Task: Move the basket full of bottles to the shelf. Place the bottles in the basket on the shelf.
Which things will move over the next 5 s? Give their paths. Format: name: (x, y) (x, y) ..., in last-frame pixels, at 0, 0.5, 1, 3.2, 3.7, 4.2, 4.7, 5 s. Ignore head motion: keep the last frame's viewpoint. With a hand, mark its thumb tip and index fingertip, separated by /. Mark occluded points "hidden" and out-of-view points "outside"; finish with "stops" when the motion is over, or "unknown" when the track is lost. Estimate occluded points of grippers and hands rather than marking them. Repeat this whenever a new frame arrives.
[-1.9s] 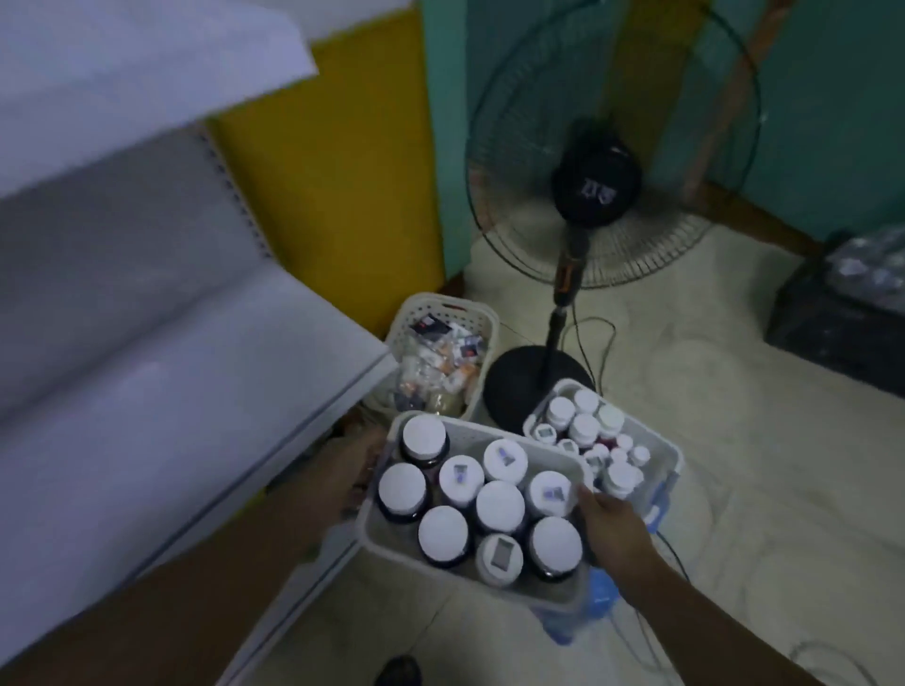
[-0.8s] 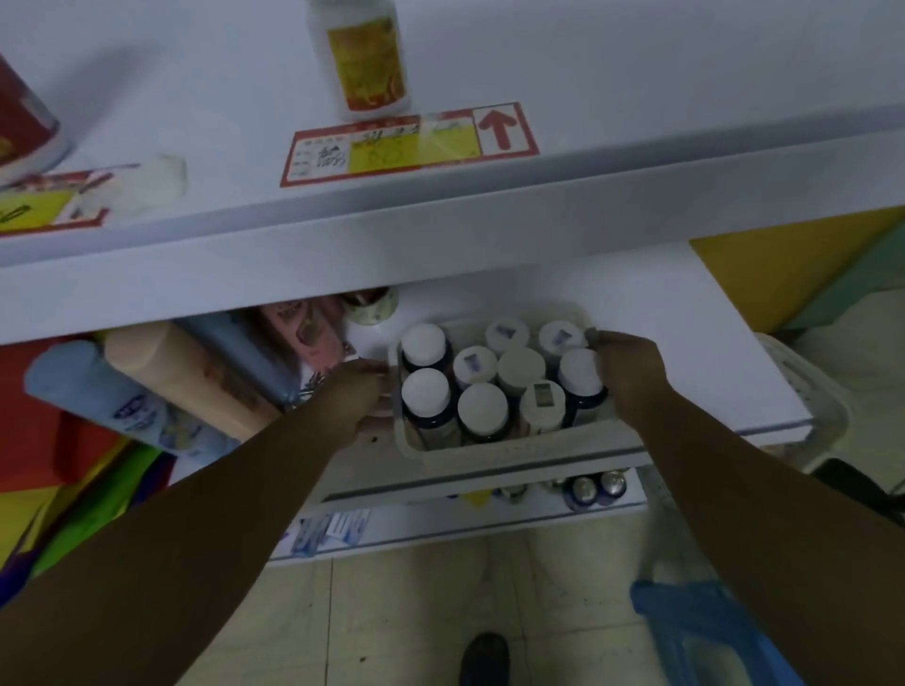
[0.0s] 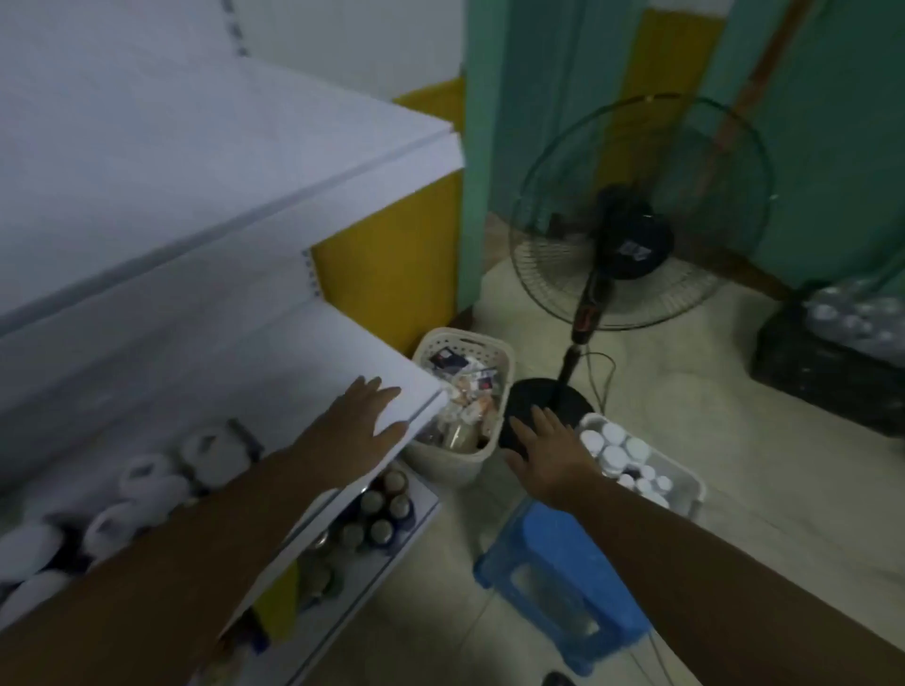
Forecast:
white plastic basket with white bottles: (639, 474) (639, 474) (626, 474) (344, 397) (344, 386) stops
white bottle with red label: (653, 508) (653, 508) (653, 508) (653, 508) (401, 382) (392, 357) (320, 400) (181, 555)
white bottle with orange and green label: hidden (623, 493) (623, 493) (623, 493) (495, 449) (364, 405) (264, 429) (104, 622)
right hand: (503, 446)/(511, 411) (712, 497)/(719, 481) (692, 499)/(673, 519) (398, 370)/(406, 354) (382, 375)/(377, 342) (381, 341)/(385, 313) (284, 347)/(282, 368) (31, 579)/(53, 562)

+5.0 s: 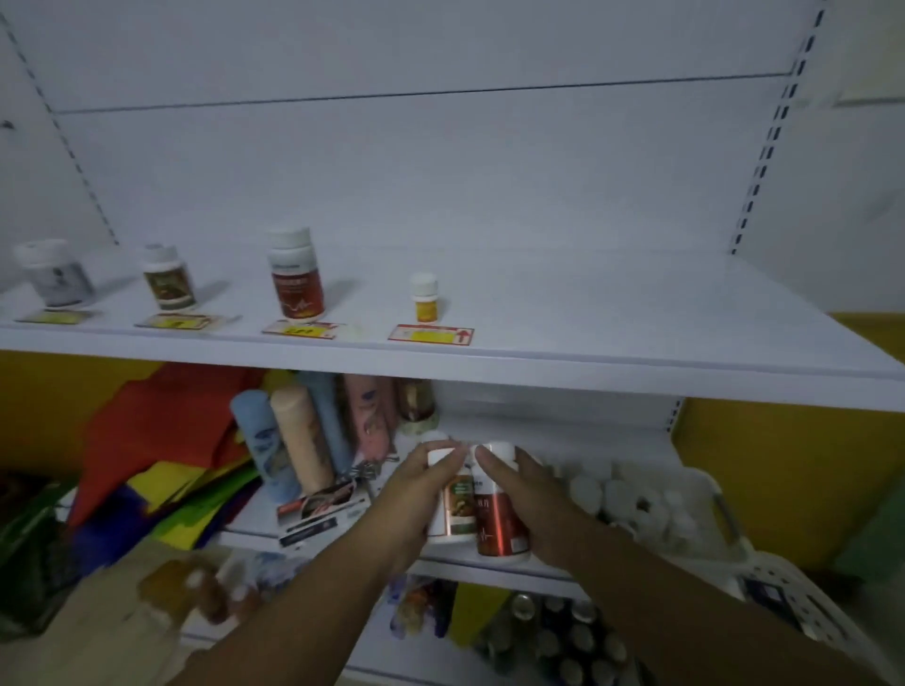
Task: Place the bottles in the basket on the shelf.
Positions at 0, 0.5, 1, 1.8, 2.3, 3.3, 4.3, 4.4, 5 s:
white bottle with red label: (498, 501) (226, 459) (300, 249) (338, 271) stops
white bottle with orange and green label: (451, 498) (171, 464) (113, 278) (123, 223) (183, 276) (199, 278) stops
left hand: (463, 452)/(469, 449) (152, 413)/(189, 401) (156, 242)/(168, 225) (153, 206)/(159, 188) (143, 221)/(160, 212) (271, 313)/(297, 287) (431, 490)/(431, 449) (431, 491)/(432, 452) (422, 468)/(419, 443)
right hand: (472, 451)/(469, 453) (198, 390)/(220, 385) (301, 213)/(330, 205) (148, 234)/(168, 205) (185, 284)/(200, 264) (304, 467)/(302, 413) (431, 508)/(465, 472) (435, 503)/(464, 476) (433, 483)/(459, 452)

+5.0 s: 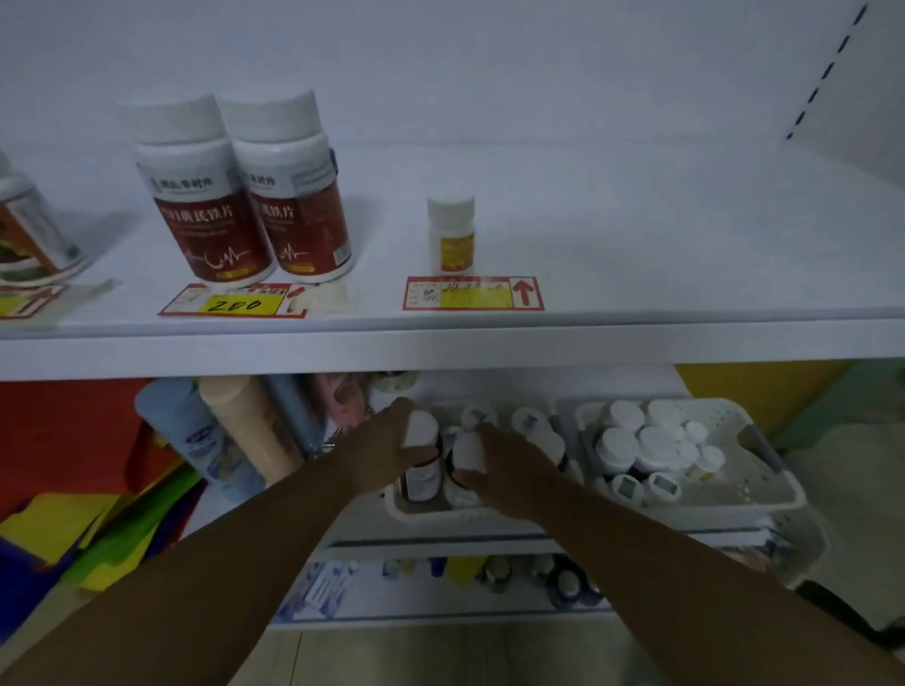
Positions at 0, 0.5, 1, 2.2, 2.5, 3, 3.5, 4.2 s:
dark bottle with pink label: (420, 457) (417, 502) outside hidden outside outside outside hidden
dark bottle with pink label: (467, 467) (490, 495) outside outside outside outside outside outside
left hand: (435, 449)/(423, 416) (421, 432)/(438, 428) outside/(42, 645) unknown
right hand: (453, 467)/(474, 418) (490, 419)/(478, 424) (137, 644)/(141, 546) unknown

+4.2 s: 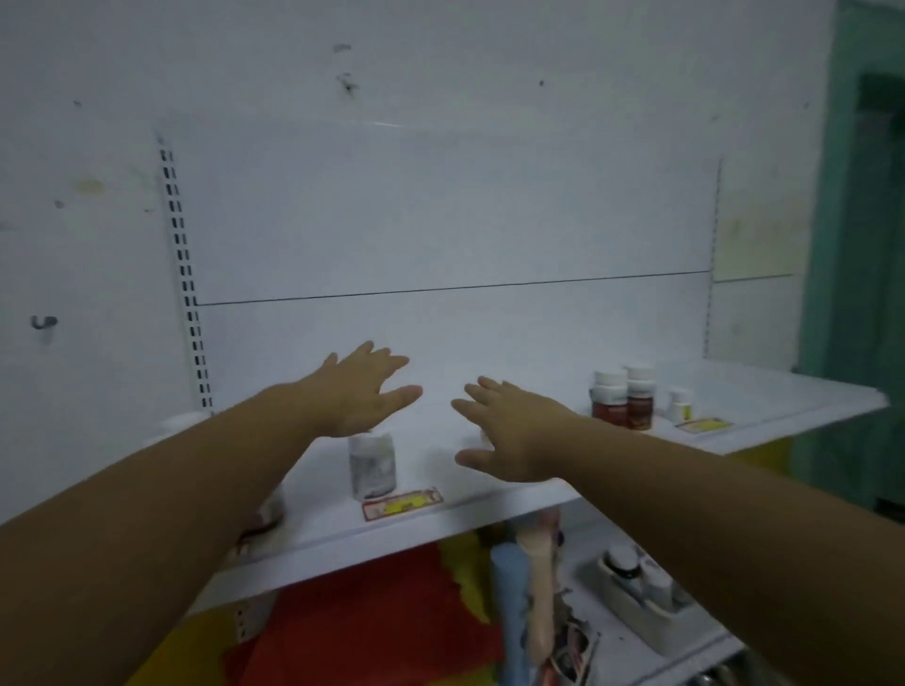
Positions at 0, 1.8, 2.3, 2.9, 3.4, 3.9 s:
white bottle with white label: hidden (682, 573) (675, 536) (762, 530) (737, 542) (587, 440)
white bottle with orange and green label: hidden (719, 564) (725, 539) (804, 512) (775, 518) (640, 412)
left hand: (417, 386)/(406, 353) (694, 569)/(682, 543) (705, 533)/(669, 503) (788, 485)/(739, 478) (784, 494)/(706, 476) (610, 409)/(566, 394)
right hand: (452, 450)/(450, 390) (710, 561)/(704, 552) (715, 528)/(708, 516) (776, 466)/(761, 479) (761, 465)/(713, 484) (622, 364)/(613, 376)

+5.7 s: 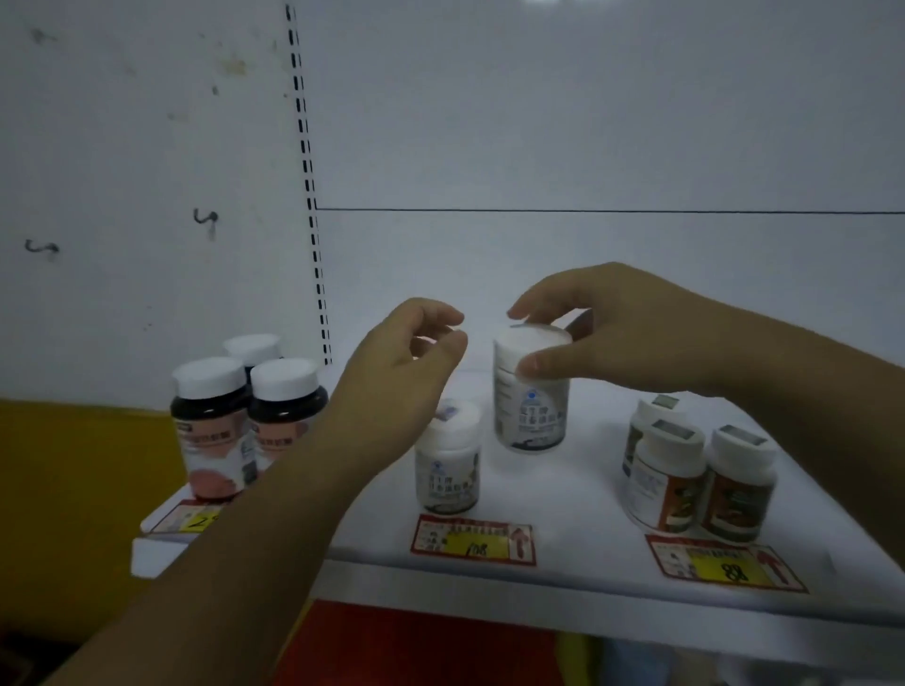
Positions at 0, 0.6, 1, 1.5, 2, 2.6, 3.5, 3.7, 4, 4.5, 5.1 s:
white bottle with white label: (532, 388) (517, 458) stops
dark bottle with pink label: outside outside outside outside outside outside hidden hidden hidden outside (422, 367)
white bottle with sticker on cap: hidden hidden outside outside outside outside hidden hidden hidden outside (589, 331)
left hand: (458, 322)/(468, 311) (476, 374)/(482, 360) (749, 343)/(704, 281) outside outside outside unknown
right hand: (515, 357)/(496, 314) (519, 393)/(508, 352) (827, 440)/(785, 338) outside outside outside unknown

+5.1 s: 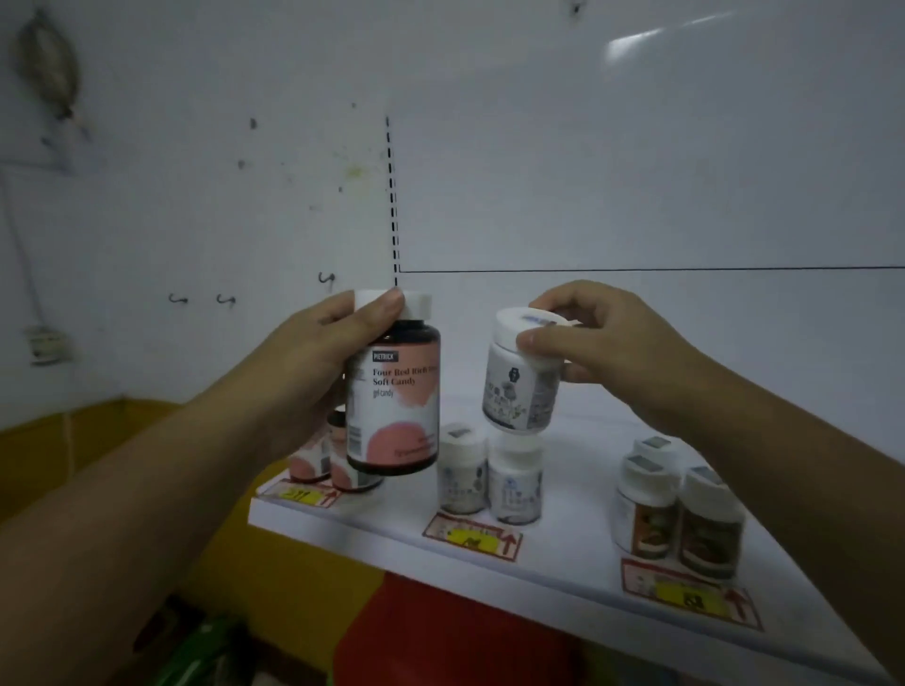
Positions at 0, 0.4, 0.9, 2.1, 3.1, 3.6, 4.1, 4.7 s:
dark bottle with pink label: (393, 383) (341, 311) (395, 338) (395, 389) hidden hidden hidden hidden
white bottle with sticker on cap: (523, 371) (477, 371) (486, 420) (493, 421) (493, 421) hidden hidden hidden
left hand: (401, 301)/(425, 322) (338, 263)/(349, 264) (394, 298)/(400, 286) (359, 342)/(369, 342) outside outside outside outside
right hand: (519, 335)/(523, 317) (479, 353)/(474, 338) (489, 427)/(478, 409) (429, 373)/(428, 354) unknown

